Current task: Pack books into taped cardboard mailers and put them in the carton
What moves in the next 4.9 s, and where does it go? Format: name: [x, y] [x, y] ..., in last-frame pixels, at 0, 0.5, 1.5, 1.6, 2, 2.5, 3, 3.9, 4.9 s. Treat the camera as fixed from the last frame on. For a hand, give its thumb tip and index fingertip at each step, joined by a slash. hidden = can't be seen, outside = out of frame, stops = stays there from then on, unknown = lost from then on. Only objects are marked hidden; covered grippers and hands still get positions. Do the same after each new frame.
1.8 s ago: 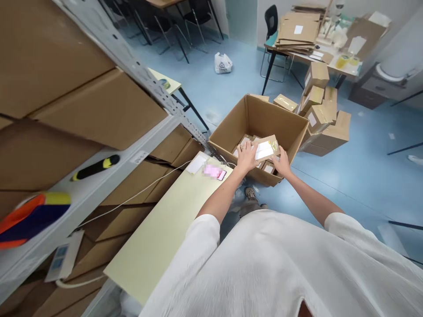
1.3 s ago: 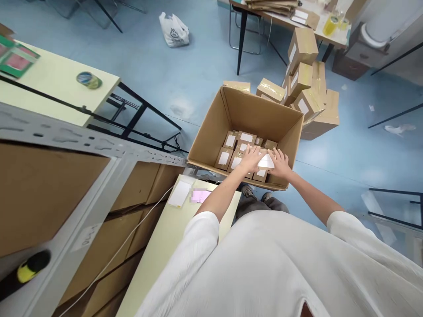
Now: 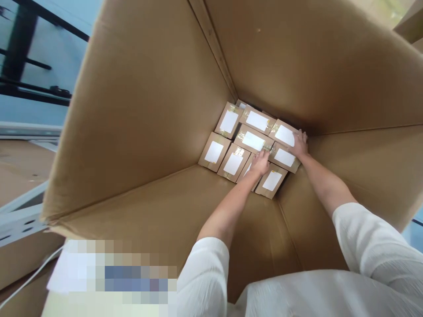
small taped cardboard mailer with white label: [286, 135] [286, 135] [294, 147] [294, 147] [294, 147] [294, 147] hidden hidden hidden
left hand: [268, 164]/[270, 149] [270, 162]/[271, 152] [250, 253]/[256, 221] [249, 269]/[255, 234] outside/[247, 309] outside outside outside outside
right hand: [283, 149]/[291, 133] [288, 147]/[294, 137] [295, 223]/[292, 203] [298, 232]/[292, 209] [283, 285]/[268, 257] outside outside outside outside

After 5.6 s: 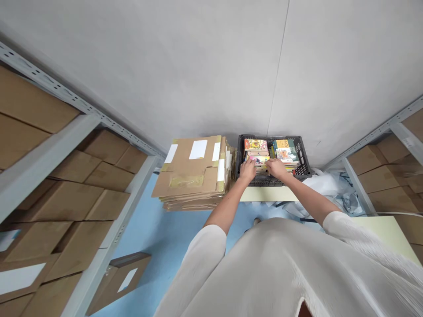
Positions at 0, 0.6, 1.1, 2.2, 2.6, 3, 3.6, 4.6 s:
thin yellow and pink book: [258, 161] [294, 160] [364, 206] [386, 247] [379, 243] [379, 247] [373, 238] [376, 224]
left hand: [255, 168]/[257, 163] [291, 163]/[294, 162] [358, 205]/[361, 205] [377, 235]/[384, 243] [367, 236]/[369, 240] [370, 238]/[374, 243] [357, 232]/[365, 236] [355, 224]/[364, 224]
right hand: [267, 165]/[265, 166] [307, 166]/[302, 163] [379, 219]/[371, 210] [395, 264]/[386, 257] [383, 262]/[377, 255] [372, 254]/[371, 247] [366, 248]/[369, 239] [362, 239]/[366, 230]

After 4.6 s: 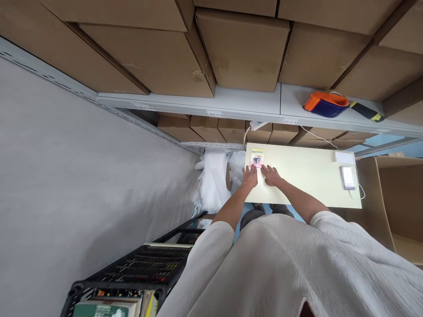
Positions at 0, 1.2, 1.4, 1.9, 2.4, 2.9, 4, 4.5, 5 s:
black and yellow utility knife: [367, 111] [367, 111] [367, 111] [356, 111] [360, 142] [334, 175] [336, 179] stops
orange and blue tape dispenser: [326, 104] [326, 104] [326, 104] [326, 104] [326, 104] [326, 104] [326, 104] [321, 105] [327, 150]
left hand: [254, 180]/[256, 166] [250, 180]/[253, 165] [258, 180]/[264, 166] [283, 178]/[286, 166] [294, 184]/[294, 175] [294, 187]/[294, 180] [280, 179]/[281, 173] [273, 179]/[275, 173] [281, 181]/[283, 175]
right hand: [266, 180]/[260, 169] [281, 174]/[279, 166] [311, 161]/[306, 156] [358, 117]/[359, 113] [359, 149]/[359, 145] [332, 179]/[332, 178] [337, 130]/[337, 115] [329, 113]/[328, 103] [328, 161]/[328, 157]

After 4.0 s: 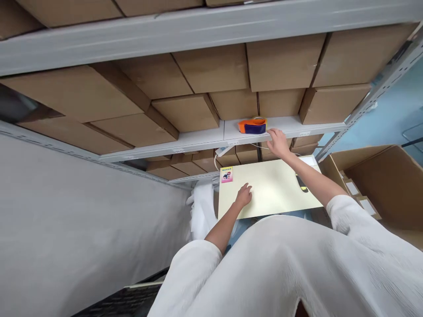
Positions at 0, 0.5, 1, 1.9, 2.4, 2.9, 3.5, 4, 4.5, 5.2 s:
orange and blue tape dispenser: [252, 127] [251, 127] [270, 158] [290, 183] stops
left hand: [249, 193]/[251, 187] [243, 195]/[246, 189] [251, 195]/[254, 189] [256, 205]/[259, 199] [256, 197]/[257, 191] [240, 217]/[239, 210] [210, 232]/[210, 224] [201, 231]/[202, 225] [210, 220]/[209, 217] [202, 216]/[201, 209]
right hand: [266, 141]/[265, 131] [258, 131]/[256, 124] [274, 166]/[275, 162] [290, 191]/[289, 186] [283, 181]/[283, 180] [257, 192]/[256, 190] [217, 208]/[216, 207] [206, 213]/[206, 214] [213, 210]/[213, 211] unknown

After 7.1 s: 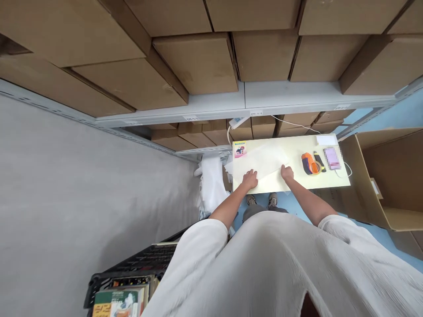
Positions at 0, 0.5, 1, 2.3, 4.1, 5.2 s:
thin yellow and pink book: [240, 150] [240, 150] [240, 150] hidden [268, 172] [268, 169]
translucent white foam wrap sheet: [266, 161] [263, 167] [262, 169] [260, 173] hidden [270, 173]
left hand: [256, 180]/[257, 173] [254, 184]/[256, 177] [252, 184]/[254, 176] [248, 183]/[248, 169] [265, 184]/[265, 172] [264, 183]/[270, 175]
right hand: [282, 164]/[281, 168] [275, 174]/[273, 168] [274, 176]/[273, 171] unknown

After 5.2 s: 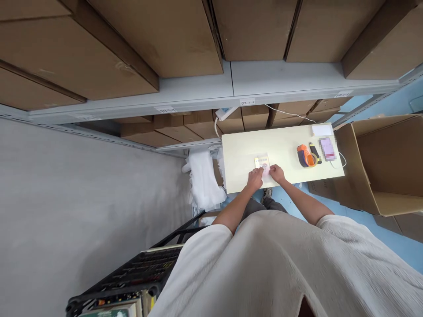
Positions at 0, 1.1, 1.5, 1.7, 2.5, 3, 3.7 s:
thin yellow and pink book: [262, 165] [261, 160] [259, 163] [259, 164] [271, 161] [271, 158] [262, 161]
translucent white foam wrap sheet: [264, 167] [261, 162] [258, 164] [258, 165] [269, 161] [269, 160] [262, 161]
left hand: [258, 179]/[264, 170] [261, 167]/[260, 165] [254, 167]/[252, 162] [252, 169]/[251, 162] [269, 173]/[270, 165] [267, 166]/[267, 162] [259, 172]/[260, 165]
right hand: [270, 172]/[267, 169] [265, 162]/[263, 166] [262, 169]/[262, 166] [263, 169]/[264, 165] [276, 164]/[277, 161] [276, 156]/[276, 155] [272, 168]/[271, 167]

